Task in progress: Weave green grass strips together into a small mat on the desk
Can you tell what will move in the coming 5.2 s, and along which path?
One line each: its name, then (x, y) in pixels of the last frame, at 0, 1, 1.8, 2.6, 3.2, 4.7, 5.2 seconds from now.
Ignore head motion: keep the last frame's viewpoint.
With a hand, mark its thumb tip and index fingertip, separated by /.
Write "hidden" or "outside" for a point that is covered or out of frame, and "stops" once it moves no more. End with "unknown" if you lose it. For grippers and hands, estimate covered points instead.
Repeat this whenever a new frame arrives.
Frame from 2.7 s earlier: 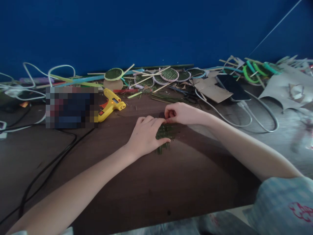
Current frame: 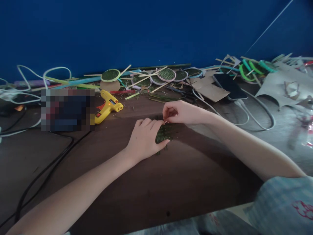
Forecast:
left hand: (166, 139)/(162, 125) (166, 139)/(164, 127) (167, 139)/(163, 127) (167, 142)/(166, 129) (168, 140)/(166, 129) (158, 134)/(160, 126) (159, 134)/(160, 126)
right hand: (170, 121)/(166, 120) (172, 116)/(166, 117) (166, 121)/(166, 120) (165, 122)/(166, 120) (164, 122)/(166, 120) (166, 134)/(163, 119) (165, 133)/(164, 120)

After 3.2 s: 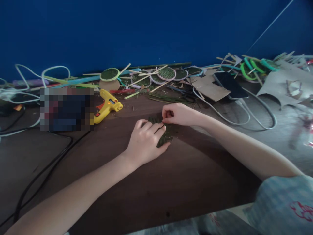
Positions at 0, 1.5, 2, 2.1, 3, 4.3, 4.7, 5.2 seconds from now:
left hand: (168, 140)/(166, 129) (158, 133)/(160, 125) (159, 134)/(160, 125) (158, 134)/(160, 125) (162, 139)/(161, 126) (156, 137)/(161, 127) (157, 136)/(162, 132) (143, 120)/(149, 120)
right hand: (164, 122)/(166, 120) (166, 134)/(163, 119) (165, 133)/(164, 120) (165, 133)/(163, 120) (165, 136)/(162, 121) (167, 137)/(162, 122) (172, 100)/(173, 101) (173, 99)/(172, 97)

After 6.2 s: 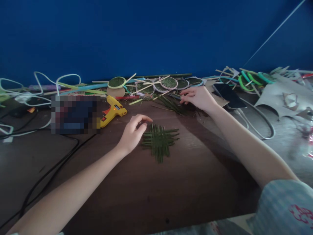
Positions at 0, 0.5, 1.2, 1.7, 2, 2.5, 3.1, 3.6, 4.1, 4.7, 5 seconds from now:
green grass strip: (179, 103) (157, 123) (156, 129) (155, 131) (155, 131) (158, 130) (158, 131) (159, 130) stops
left hand: (145, 124)/(151, 123) (149, 122)/(151, 125) (154, 138)/(148, 129) (155, 139)/(149, 132) (155, 139)/(149, 132) (155, 138)/(153, 131) (155, 138)/(154, 132) (155, 138)/(155, 132) (155, 138)/(156, 132) (157, 138)/(162, 135) (157, 138)/(161, 132)
right hand: (181, 98)/(179, 97) (162, 123)/(161, 125) (167, 124)/(159, 129) (166, 128)/(155, 132) (166, 129)/(155, 133) (168, 127)/(160, 132) (169, 128)/(161, 132) (169, 129)/(162, 132) (170, 128)/(163, 132) (163, 127)/(163, 127) (163, 127)/(163, 126)

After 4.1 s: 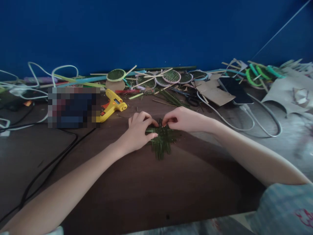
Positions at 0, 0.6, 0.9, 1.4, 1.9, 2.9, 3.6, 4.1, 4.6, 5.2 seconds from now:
woven green grass mat: (160, 137) (161, 137) (161, 137) (161, 136) (162, 137) (162, 137) (161, 136) (167, 140) (166, 138) (163, 138)
green grass strip: hidden hidden hidden hidden (160, 102) (160, 102) (160, 102) (163, 106) (162, 106) (161, 110)
left hand: (156, 134)/(156, 128) (158, 134)/(163, 131) (158, 134)/(162, 127) (157, 134)/(161, 128) (157, 134)/(161, 127) (156, 133)/(164, 127) (149, 123)/(154, 120) (167, 150)/(169, 141) (159, 136)/(152, 128) (155, 133)/(147, 122)
right hand: (172, 124)/(164, 128) (164, 123)/(164, 122) (164, 123)/(164, 122) (164, 123)/(163, 122) (164, 123)/(163, 122) (166, 123)/(165, 120) (165, 119)/(163, 111) (166, 113)/(168, 109) (165, 111)/(167, 112) (166, 113)/(167, 113)

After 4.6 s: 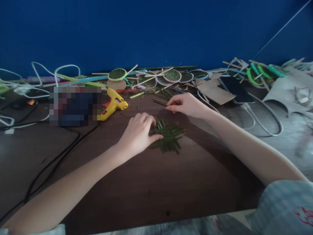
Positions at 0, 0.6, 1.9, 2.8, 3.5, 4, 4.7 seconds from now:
green grass strip: (163, 105) (162, 109) (155, 113) (159, 106) (160, 123) stops
left hand: (160, 135)/(153, 127) (155, 132)/(147, 121) (156, 132)/(152, 115) (154, 132)/(148, 119) (155, 133)/(154, 116) (155, 133)/(154, 118) (158, 131)/(153, 126)
right hand: (166, 109)/(167, 110) (166, 111)/(168, 112) (160, 117)/(159, 118) (162, 110)/(164, 112) (161, 123)/(164, 124) (159, 121)/(166, 126) (161, 123)/(170, 127)

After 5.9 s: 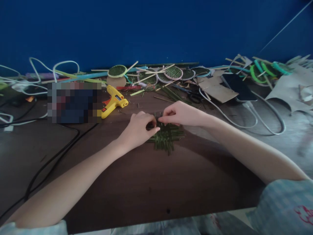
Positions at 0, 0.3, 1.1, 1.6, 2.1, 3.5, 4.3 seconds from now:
left hand: (158, 128)/(154, 128) (157, 122)/(153, 127) (152, 120)/(154, 125) (152, 121)/(152, 128) (155, 120)/(154, 125) (156, 127)/(156, 124) (157, 127)/(157, 125)
right hand: (160, 121)/(168, 125) (156, 119)/(157, 123) (162, 123)/(158, 120) (163, 122)/(158, 121) (161, 124)/(160, 125) (163, 125)/(172, 124) (163, 125)/(171, 123)

